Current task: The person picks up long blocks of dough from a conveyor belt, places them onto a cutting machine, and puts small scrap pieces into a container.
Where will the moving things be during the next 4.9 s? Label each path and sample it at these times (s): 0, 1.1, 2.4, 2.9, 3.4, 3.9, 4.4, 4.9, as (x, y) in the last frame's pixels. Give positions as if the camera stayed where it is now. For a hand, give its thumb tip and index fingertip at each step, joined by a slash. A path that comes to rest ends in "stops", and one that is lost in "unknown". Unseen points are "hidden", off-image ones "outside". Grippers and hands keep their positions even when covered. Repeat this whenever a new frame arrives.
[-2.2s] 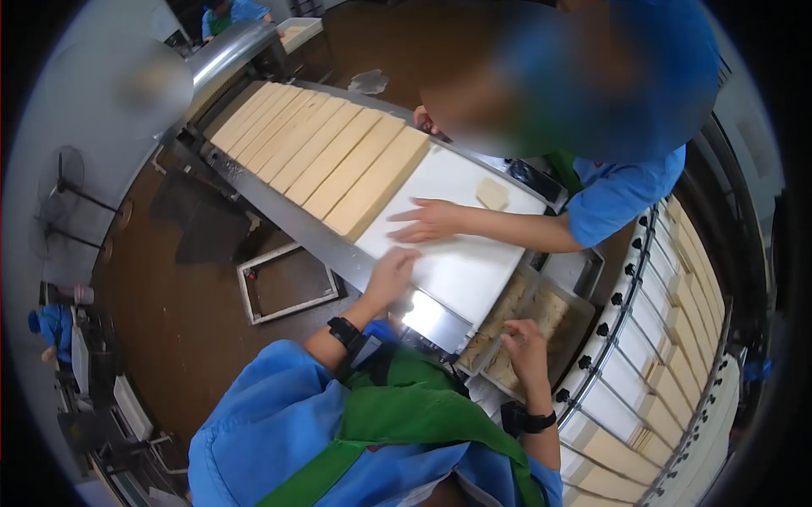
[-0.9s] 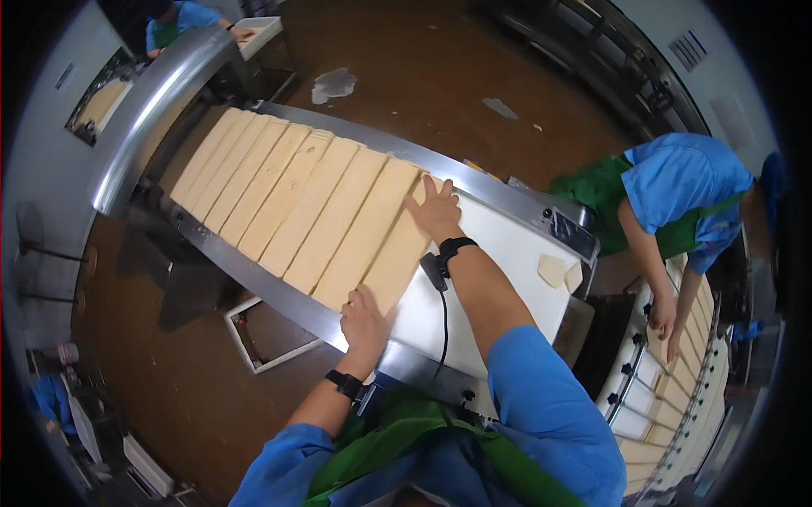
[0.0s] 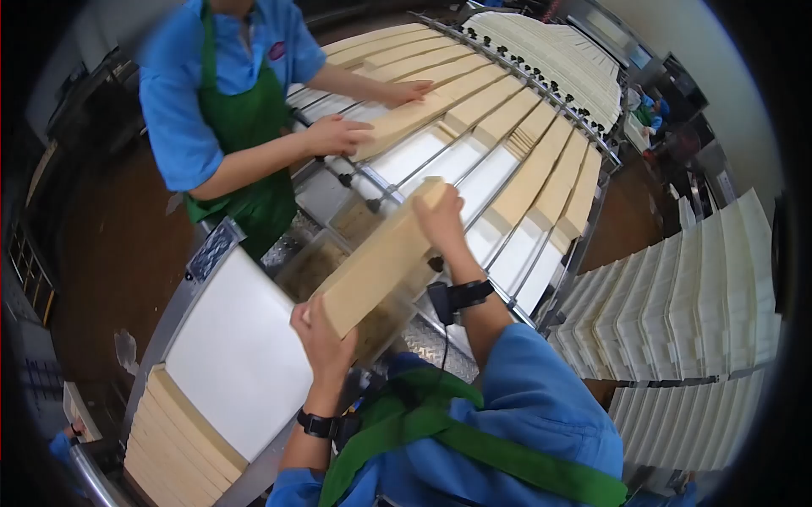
long dough block: (381, 260) (513, 159) (518, 151) (495, 173) hidden hidden hidden hidden
long dough block: hidden hidden hidden (191, 431) (189, 430) (179, 433) (194, 407) (310, 284)
left hand: (351, 328)/(317, 296) (467, 214)/(476, 191) (359, 304)/(348, 283) (293, 366)/(289, 356) (242, 447)/(231, 468) (241, 447)/(229, 462) (257, 430)/(235, 437) (307, 359)/(268, 345)
right hand: (413, 201)/(443, 187) (512, 141)/(518, 145) (471, 202)/(482, 171) (384, 273)/(377, 269) (246, 376)/(244, 373) (172, 393)/(158, 370) (190, 351)/(187, 310) (326, 229)/(358, 204)

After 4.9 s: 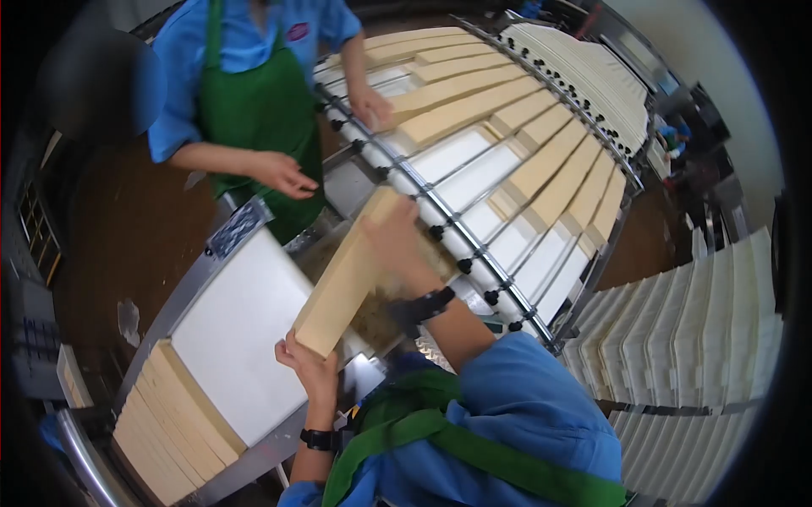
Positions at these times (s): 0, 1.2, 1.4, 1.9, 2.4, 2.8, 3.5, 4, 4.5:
long dough block: (349, 273) (510, 157) (499, 163) (511, 161) hidden hidden hidden hidden hidden
long dough block: hidden hidden hidden (195, 412) (195, 412) (193, 400) (219, 418) (262, 359) (422, 258)
left hand: (329, 349)/(290, 331) (462, 199)/(455, 179) (454, 204)/(452, 183) (381, 298)/(380, 292) (256, 412)/(242, 416) (236, 433)/(217, 445) (244, 429)/(214, 430) (283, 376)/(244, 365) (401, 301)/(395, 293)
right hand: (363, 220)/(397, 198) (506, 145)/(520, 141) (501, 157)/(514, 149) (439, 232)/(432, 224) (318, 374)/(310, 370) (248, 409)/(227, 392) (215, 402)/(215, 381) (282, 357)/(281, 333) (437, 241)/(453, 219)

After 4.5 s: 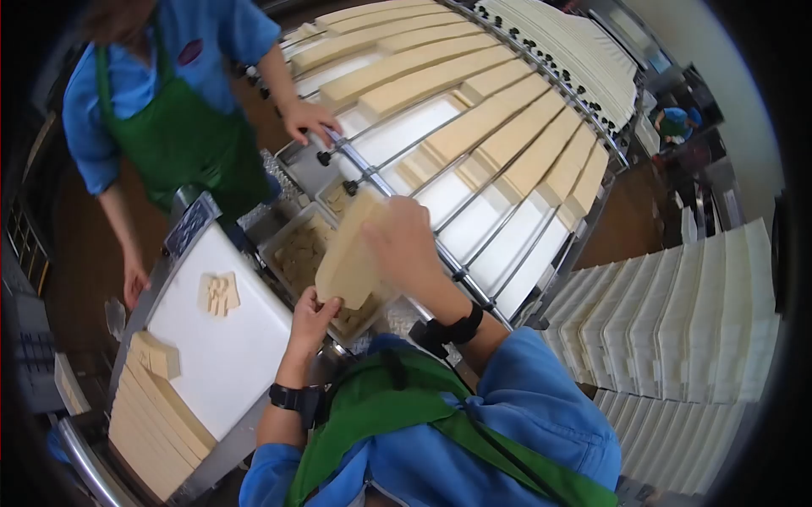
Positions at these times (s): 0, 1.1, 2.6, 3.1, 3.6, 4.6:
long dough block: (351, 253) (459, 183) hidden hidden hidden hidden
long dough block: hidden hidden (163, 424) (158, 415) (155, 413) (218, 328)
left hand: (337, 297)/(334, 288) (441, 202)/(430, 203) (232, 400)/(229, 396) (201, 425)/(192, 442) (200, 424)/(189, 439) (254, 368)/(221, 363)
right hand: (367, 234)/(387, 207) (462, 165)/(487, 153) (304, 366)/(297, 363) (218, 408)/(218, 404) (164, 374)/(149, 353) (233, 260)/(256, 221)

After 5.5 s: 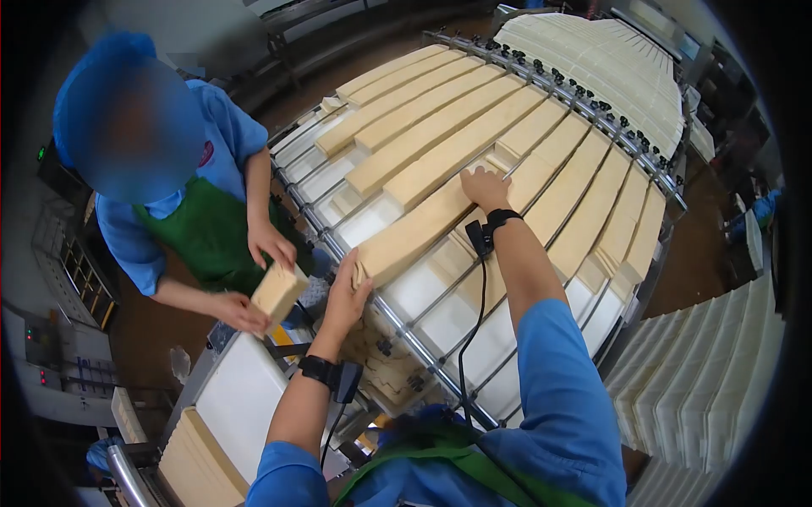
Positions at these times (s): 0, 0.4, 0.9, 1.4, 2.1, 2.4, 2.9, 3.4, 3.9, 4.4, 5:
long dough block: (412, 234) (439, 211) (449, 200) (481, 222) hidden hidden hidden hidden hidden hidden hidden
long dough block: hidden hidden hidden hidden (208, 465) (208, 465) (205, 463) (207, 461) (210, 449) (292, 423) (571, 393)
small dough scrap: hidden hidden (382, 269) (336, 375) hidden hidden hidden hidden hidden hidden hidden
left hand: (367, 282)/(353, 251) (382, 263)/(376, 233) (374, 281)/(369, 254) (326, 396)/(312, 381) (273, 479)/(275, 474) (257, 490)/(259, 487) (240, 487)/(232, 488) (242, 480)/(232, 484) (246, 476)/(233, 471) (300, 449)/(269, 427) (508, 452)/(537, 430)
right hand: (466, 173)/(480, 176) (481, 168)/(492, 165) (461, 200)/(480, 181) (409, 319)/(411, 287) (330, 461)/(330, 459) (307, 476)/(312, 473) (235, 495)/(238, 491) (195, 433)/(185, 414) (210, 409)/(207, 380) (340, 362)/(376, 342) (604, 309)/(613, 302)

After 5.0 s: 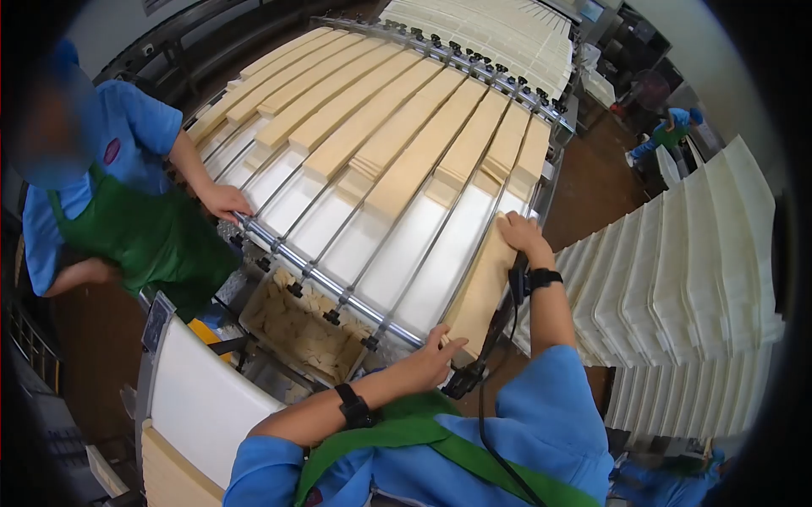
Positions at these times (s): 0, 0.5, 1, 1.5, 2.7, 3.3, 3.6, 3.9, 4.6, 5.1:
long dough block: (482, 289) (502, 241) (500, 242) (480, 249) hidden hidden hidden hidden hidden hidden
long dough block: (184, 469) (184, 469) (184, 469) (184, 469) (188, 452) (219, 384) (343, 326) (432, 287) (472, 221) (489, 180)
left hand: (444, 367)/(464, 336) (465, 320)/(481, 291) (440, 292)/(460, 261) (269, 355)/(248, 337) (227, 473)/(212, 488) (244, 435)/(211, 426) (318, 395)/(291, 359) (401, 373)/(404, 335) (433, 289)/(451, 261) (350, 300)/(350, 262)
right hand: (499, 220)/(510, 216) (513, 188)/(520, 187) (497, 201)/(514, 188) (328, 278)/(317, 252) (159, 442)/(148, 422) (210, 340)/(223, 304) (403, 245)/(437, 230) (454, 215)/(473, 213) (490, 170)/(500, 167) (422, 223)/(429, 199)

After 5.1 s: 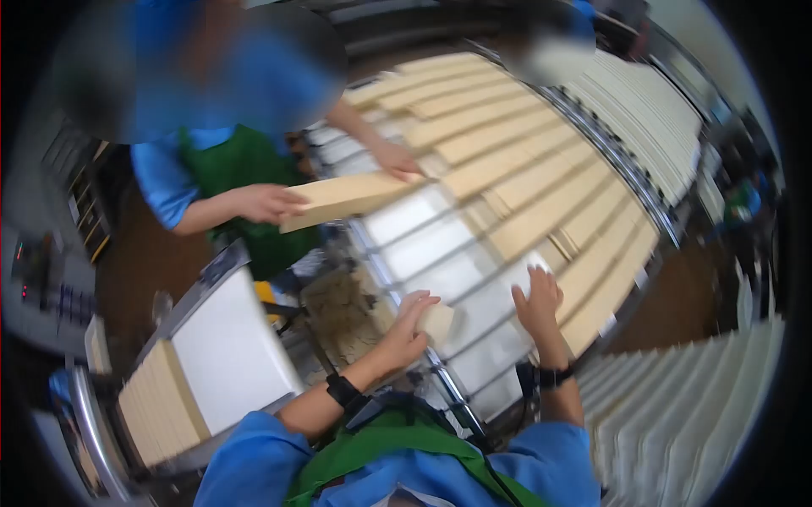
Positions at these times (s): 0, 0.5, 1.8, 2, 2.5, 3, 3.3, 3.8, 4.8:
long dough block: (181, 390) (181, 390) (174, 392) (197, 372) (293, 341) (484, 309) (508, 291) (517, 286) (471, 344)
left hand: (420, 335)/(437, 302) (264, 373)/(252, 360) (213, 417)/(189, 415) (224, 409)/(204, 398) (285, 375)/(262, 343) (429, 360)/(443, 331) (448, 339)/(467, 316) (427, 329)/(444, 304) (222, 405)/(206, 401)
right hand: (514, 289)/(530, 269) (324, 312)/(326, 309) (177, 353)/(177, 326) (210, 323)/(223, 294) (363, 290)/(407, 279) (539, 250)/(551, 252) (553, 244)/(561, 245) (518, 271)/(540, 250) (279, 355)/(275, 337)

